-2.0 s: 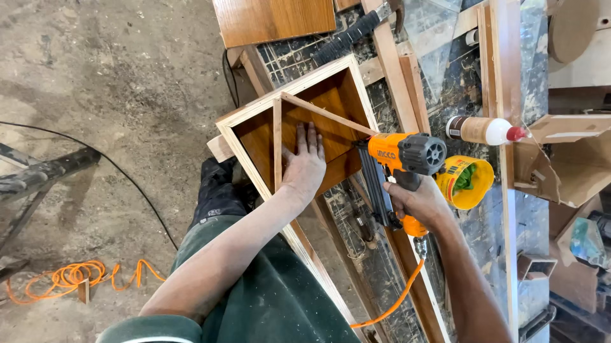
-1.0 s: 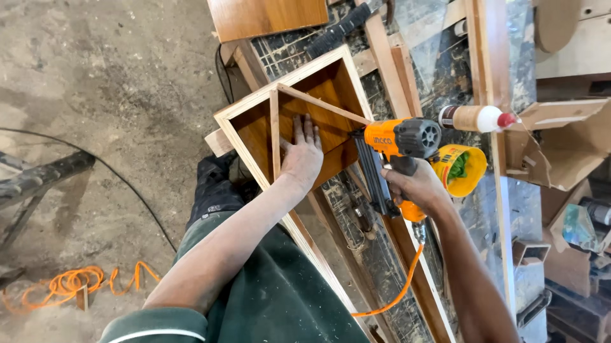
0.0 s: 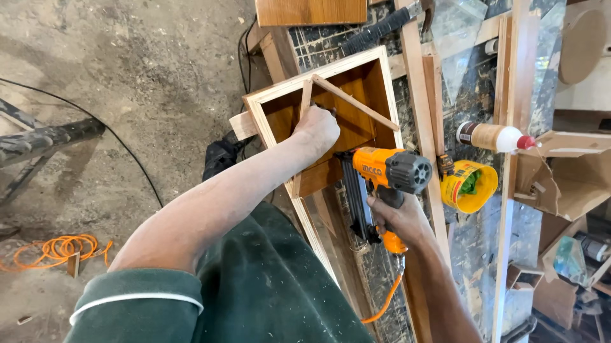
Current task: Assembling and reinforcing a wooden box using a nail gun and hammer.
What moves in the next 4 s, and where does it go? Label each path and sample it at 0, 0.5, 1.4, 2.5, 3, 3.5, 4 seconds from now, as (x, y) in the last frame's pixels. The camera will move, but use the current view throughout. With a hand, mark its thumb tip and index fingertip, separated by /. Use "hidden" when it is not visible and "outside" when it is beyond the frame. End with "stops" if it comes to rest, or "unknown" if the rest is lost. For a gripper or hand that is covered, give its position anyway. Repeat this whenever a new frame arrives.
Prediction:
orange and grey nail gun: (384, 187) (380, 185) (343, 205) (338, 204) (381, 156) (350, 126) (391, 161)
left hand: (320, 133)/(321, 133) (319, 135)/(321, 135) (321, 134)/(318, 134) (320, 134)/(317, 134) (308, 169)/(323, 144) (323, 200)/(325, 174) (316, 205)/(324, 193)
right hand: (370, 201)/(378, 210) (366, 200)/(374, 205) (332, 228)/(338, 209) (328, 229)/(331, 214) (361, 171)/(368, 176) (337, 145)/(345, 146) (375, 177)/(373, 163)

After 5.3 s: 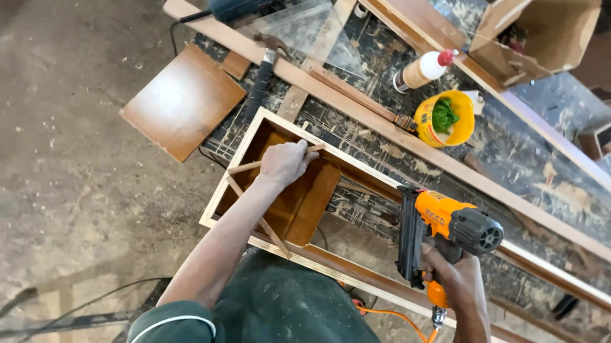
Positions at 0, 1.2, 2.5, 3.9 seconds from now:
orange and grey nail gun: (444, 232) (433, 149) (385, 115) (385, 115)
claw hammer with black grip: (263, 76) (263, 76) (335, 161) (318, 142)
left hand: (317, 155)/(300, 157) (254, 95)/(245, 87) (343, 172)/(330, 157) (281, 160)/(275, 159)
right hand: (425, 247)/(429, 245) (434, 167)/(438, 153) (356, 170)/(361, 154) (279, 132)/(297, 139)

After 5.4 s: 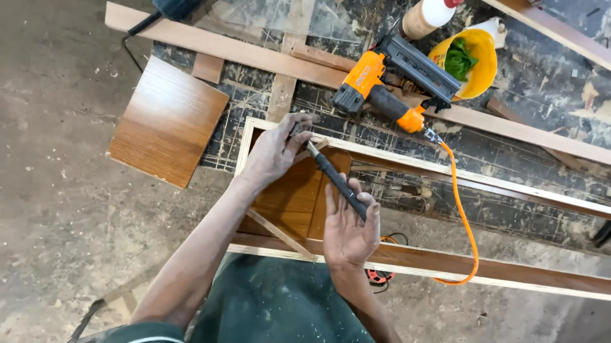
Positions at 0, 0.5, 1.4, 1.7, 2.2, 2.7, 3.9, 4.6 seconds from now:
orange and grey nail gun: (390, 84) (390, 84) (390, 84) (390, 84) (390, 84) (390, 84) (402, 91) (316, 152)
claw hammer with black grip: (329, 170) (324, 146) (421, 186) (396, 206) (389, 210) (373, 182) (382, 189) (382, 189)
thin wooden brace strip: (294, 159) (294, 159) (277, 173) (277, 172) (274, 167) (240, 138) (238, 144) (238, 144)
left hand: (307, 133)/(308, 116) (295, 122)/(268, 93) (307, 167)/(299, 152) (311, 156)/(311, 139) (306, 143)/(303, 127) (247, 110)/(242, 111) (290, 184)/(266, 157) (284, 172)/(270, 156)
right hand: (377, 202)/(365, 198) (353, 160)/(343, 166) (499, 213)/(473, 228) (454, 214)/(436, 228) (428, 216)/(420, 227) (349, 177)/(358, 183) (402, 120)/(404, 105) (324, 177)/(334, 175)

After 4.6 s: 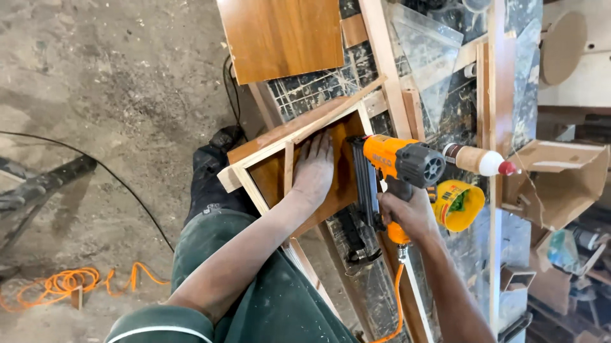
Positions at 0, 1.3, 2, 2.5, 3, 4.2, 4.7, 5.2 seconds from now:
orange and grey nail gun: (393, 175) (386, 174) (381, 163) (379, 153) (376, 150) (355, 167) (343, 168) (342, 171)
left hand: (324, 160)/(326, 139) (325, 164)/(327, 141) (324, 162)/(326, 138) (327, 161)/(326, 139) (325, 165)/(327, 137) (294, 212)/(302, 195) (305, 222)/(303, 203) (303, 222)/(301, 203)
right hand: (381, 197)/(386, 202) (371, 191)/(378, 186) (364, 181)/(369, 183) (359, 170)/(364, 160) (362, 171)/(362, 165) (341, 193)/(336, 176) (330, 194)/(327, 180) (325, 196)/(324, 180)

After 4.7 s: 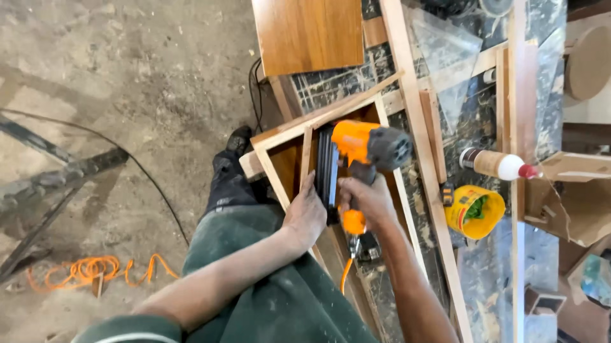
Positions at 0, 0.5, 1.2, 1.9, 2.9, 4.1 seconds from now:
orange and grey nail gun: (356, 160) (354, 161) (355, 158) (458, 186) (462, 173) (459, 183)
claw hammer with black grip: (368, 248) (368, 248) (368, 248) (368, 248) hidden (378, 229)
thin wooden brace strip: (355, 101) (355, 101) (355, 101) (360, 102) (348, 142) (350, 139)
left hand: (316, 212)/(315, 194) (314, 211)/(313, 194) (309, 209)/(311, 192) (361, 130)/(361, 100) (378, 157)/(393, 153) (376, 159)/(386, 156)
right hand: (342, 181)/(339, 169) (336, 180)/(336, 166) (339, 179)/(339, 175) (449, 204)/(467, 194) (443, 176)/(475, 173) (377, 235)/(384, 232)

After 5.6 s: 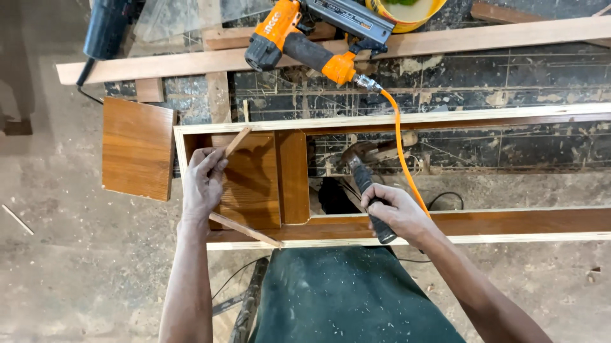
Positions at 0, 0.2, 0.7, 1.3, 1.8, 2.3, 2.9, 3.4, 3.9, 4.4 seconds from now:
claw hammer with black grip: (367, 186) (368, 185) (333, 162) (300, 138) (301, 138) (299, 133) (264, 156) (273, 161) (311, 205) (303, 279)
thin wooden brace strip: (221, 158) (222, 156) (221, 156) (220, 158) (221, 157) (220, 159) (217, 165) (215, 171) stops
left hand: (225, 161)/(225, 148) (225, 160)/(225, 147) (226, 160)/(226, 147) (224, 162)/(226, 149) (224, 161)/(225, 148) (224, 161)/(225, 149) (223, 161)/(225, 149) (219, 179)/(217, 153) (225, 249)/(201, 238) (254, 234)/(245, 234)
right hand: (370, 209)/(367, 208) (371, 210)/(368, 208) (355, 206)/(344, 161) (307, 158)/(299, 134) (308, 157)/(299, 138) (313, 162)/(311, 123) (303, 169)/(289, 143) (304, 167)/(298, 139) (333, 228)/(343, 219) (330, 284)/(331, 274)

